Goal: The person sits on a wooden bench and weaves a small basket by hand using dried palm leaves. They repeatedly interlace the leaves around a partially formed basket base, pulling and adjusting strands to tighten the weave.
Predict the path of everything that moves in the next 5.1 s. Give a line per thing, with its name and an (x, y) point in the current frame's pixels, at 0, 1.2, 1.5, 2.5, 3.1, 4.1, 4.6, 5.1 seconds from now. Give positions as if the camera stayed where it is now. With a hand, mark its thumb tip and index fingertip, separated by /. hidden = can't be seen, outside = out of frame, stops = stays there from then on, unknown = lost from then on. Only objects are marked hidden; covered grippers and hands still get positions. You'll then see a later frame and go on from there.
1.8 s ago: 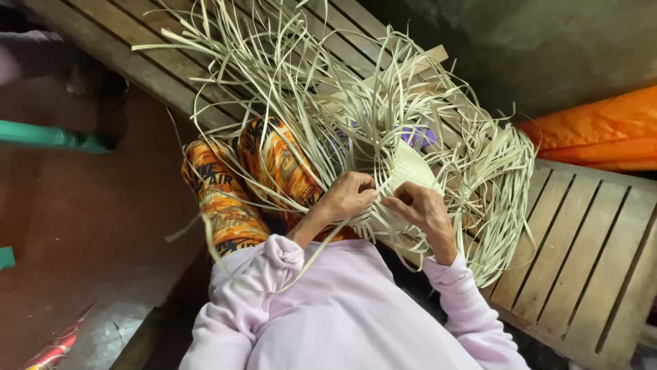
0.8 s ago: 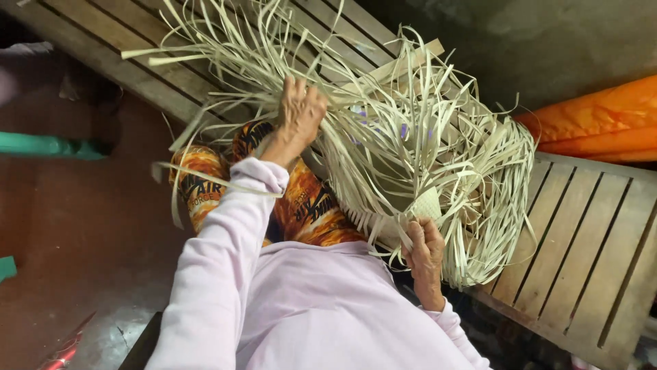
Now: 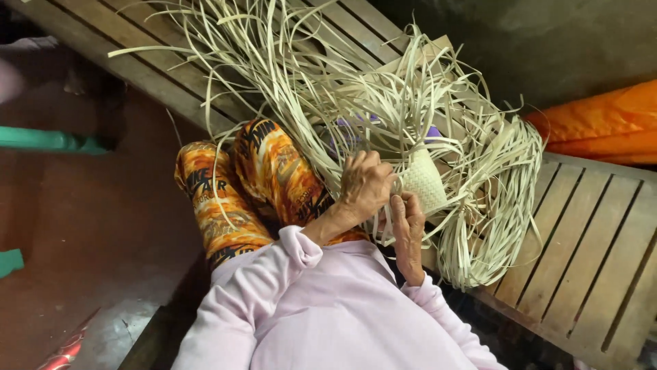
left hand: (398, 176)/(385, 177) (373, 198)/(370, 201) (372, 194)/(374, 197) (384, 198)/(384, 201) (389, 206)/(389, 206) (391, 194)/(389, 199) (399, 205)/(396, 207) (394, 202)/(394, 203)
right hand: (397, 196)/(389, 197) (375, 201)/(374, 185) (381, 208)/(382, 209) (389, 210)/(387, 215) (403, 196)/(396, 207) (406, 212)/(404, 213) (411, 198)/(407, 200) (396, 197)/(400, 198)

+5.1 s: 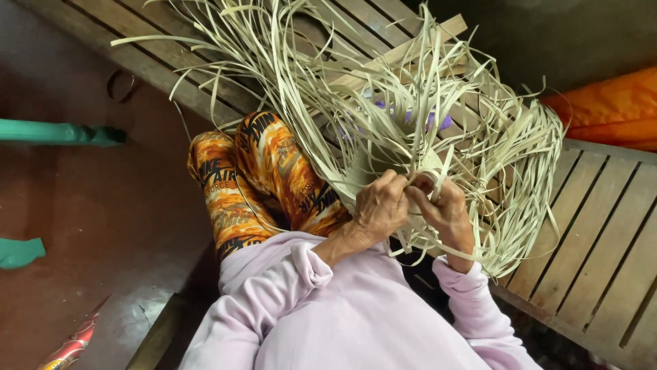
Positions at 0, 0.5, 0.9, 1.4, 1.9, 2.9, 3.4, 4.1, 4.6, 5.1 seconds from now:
left hand: (401, 195)/(402, 196) (404, 188)/(401, 192) (408, 191)/(407, 193) (403, 191)/(395, 195) (400, 186)/(402, 189) (399, 184)/(398, 191) (404, 182)/(390, 191) (393, 135)/(392, 147) (387, 136)/(369, 133) (423, 168)/(406, 182)
right hand: (403, 190)/(408, 190) (413, 210)/(417, 222) (418, 200)/(420, 209) (420, 181)/(420, 185) (407, 188)/(411, 189) (514, 190)/(507, 189) (433, 260)/(426, 247) (412, 220)/(404, 190) (406, 221)/(405, 191) (381, 228)/(398, 227)

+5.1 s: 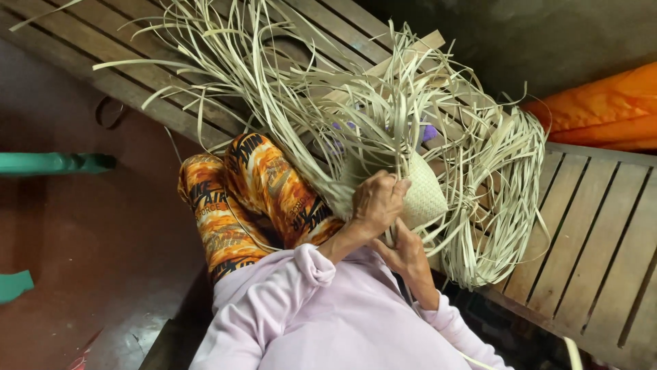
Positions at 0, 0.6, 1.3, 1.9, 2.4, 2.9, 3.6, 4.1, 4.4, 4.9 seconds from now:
partly woven palm-leaf basket: (402, 187) (385, 150) (374, 160) (375, 163) (374, 162) (374, 162) (375, 169) (377, 169) (369, 176) (377, 168)
left hand: (409, 181)/(394, 195) (372, 161)/(363, 176) (338, 159)/(337, 181) (355, 171)/(352, 166) (368, 174)/(359, 168) (356, 173)/(355, 173) (368, 179)/(367, 186) (374, 170)/(353, 188) (363, 208)/(356, 215) (348, 179)/(339, 184)
right hand: (373, 242)/(390, 239) (357, 211)/(363, 202) (416, 243)/(426, 205) (389, 197)/(387, 189) (362, 179)/(356, 171) (356, 189)/(364, 181) (372, 227)/(377, 225) (620, 282)/(606, 291) (470, 209)/(468, 210) (377, 191)/(371, 173)

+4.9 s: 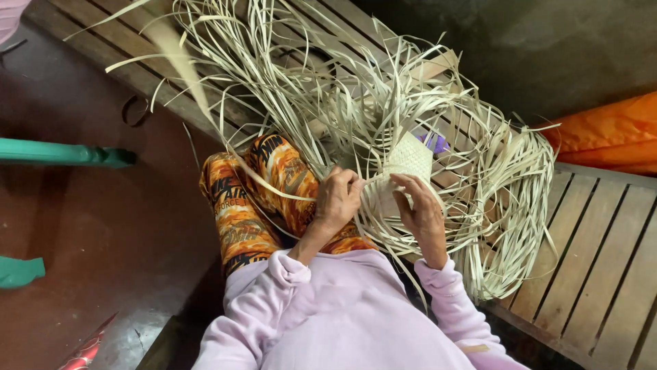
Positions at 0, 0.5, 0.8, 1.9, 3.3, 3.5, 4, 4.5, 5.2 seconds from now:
left hand: (364, 181)/(355, 186) (356, 188)/(351, 192) (358, 189)/(358, 190) (366, 188)/(363, 192) (373, 190)/(371, 191) (373, 190)/(372, 192) (374, 198)/(371, 198) (376, 192)/(375, 194) (377, 194)/(379, 193)
right hand: (393, 193)/(388, 175) (385, 197)/(373, 186) (365, 192)/(360, 184) (373, 211)/(379, 212) (381, 215)/(382, 217) (382, 204)/(384, 206) (378, 191)/(383, 196) (384, 187)/(383, 182) (386, 206)/(395, 215)

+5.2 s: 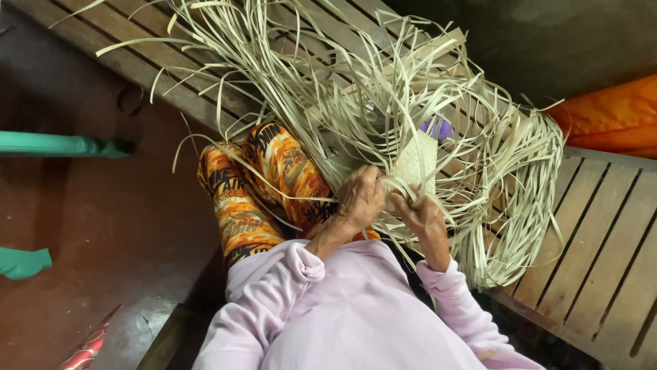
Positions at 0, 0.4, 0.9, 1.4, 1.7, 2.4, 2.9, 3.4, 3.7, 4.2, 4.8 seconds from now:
left hand: (378, 184)/(380, 184) (383, 185)/(382, 185) (384, 186)/(380, 187) (379, 182)/(383, 184) (385, 177)/(385, 181) (387, 180)/(383, 177) (386, 182)/(384, 177) (383, 174)/(378, 172) (389, 176)/(381, 170) (383, 174)/(375, 171) (390, 170)/(384, 182)
right hand: (388, 196)/(397, 205) (390, 198)/(391, 200) (391, 180)/(391, 176) (390, 170)/(393, 175) (389, 191)/(397, 192) (407, 214)/(409, 221) (379, 191)/(393, 177) (483, 166)/(492, 159) (413, 194)/(415, 184) (385, 181)/(383, 174) (386, 191)/(396, 190)

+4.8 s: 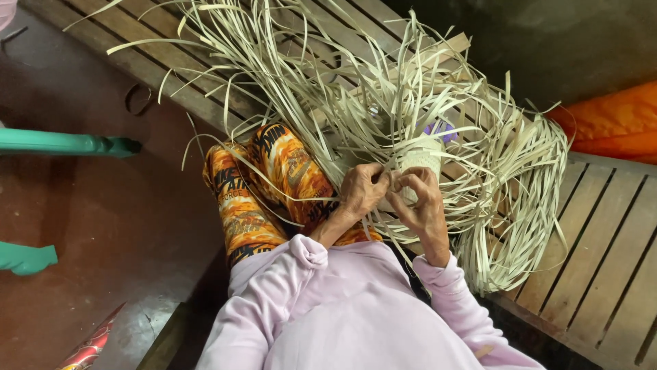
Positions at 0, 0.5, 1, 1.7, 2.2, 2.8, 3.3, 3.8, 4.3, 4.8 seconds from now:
left hand: (393, 172)/(387, 183) (398, 168)/(393, 167) (389, 172)/(374, 169) (380, 179)/(375, 168) (373, 186)/(367, 187) (371, 188)/(367, 188) (370, 190)/(368, 191) (369, 190)/(367, 189) (370, 187)/(373, 189) (370, 185)/(372, 185)
right hand: (389, 193)/(398, 192) (332, 270)/(335, 265) (352, 283)/(338, 273) (397, 192)/(396, 186) (388, 195)/(392, 195) (394, 184)/(388, 185) (403, 185)/(388, 197) (387, 185)/(386, 186) (384, 187)/(378, 173) (378, 196)/(375, 195)

